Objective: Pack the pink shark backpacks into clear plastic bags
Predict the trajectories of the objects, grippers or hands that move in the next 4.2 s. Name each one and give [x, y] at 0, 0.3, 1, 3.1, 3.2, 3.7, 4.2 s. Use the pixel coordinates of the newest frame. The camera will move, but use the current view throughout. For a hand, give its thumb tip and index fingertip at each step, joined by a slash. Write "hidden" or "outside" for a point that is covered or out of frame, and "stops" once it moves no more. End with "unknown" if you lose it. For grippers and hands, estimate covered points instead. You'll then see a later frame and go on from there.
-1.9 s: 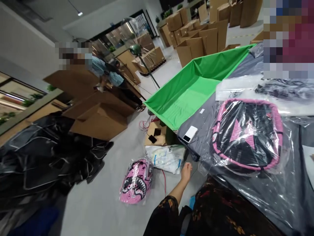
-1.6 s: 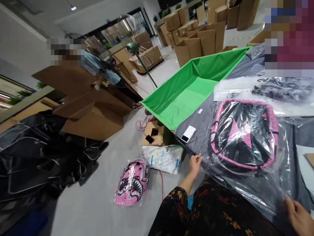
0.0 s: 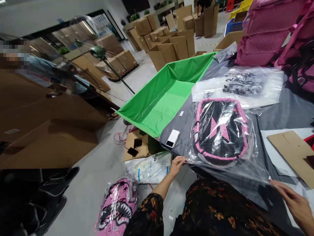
left hand: [185, 159]/[187, 161] [184, 153]/[188, 158] [220, 166]/[215, 163] [221, 159]/[212, 161] [219, 158]/[213, 161] [216, 157]/[216, 159] [218, 158]/[216, 159]
right hand: [275, 187]/[270, 184] [274, 170]/[268, 172] [270, 168]/[264, 171] outside [305, 198]/[301, 210] [223, 158]/[223, 156] [223, 161]/[227, 159]

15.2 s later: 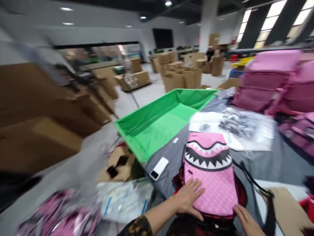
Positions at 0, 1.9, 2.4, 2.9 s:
pink shark backpack with red lining: [210, 176] hidden hidden [222, 183]

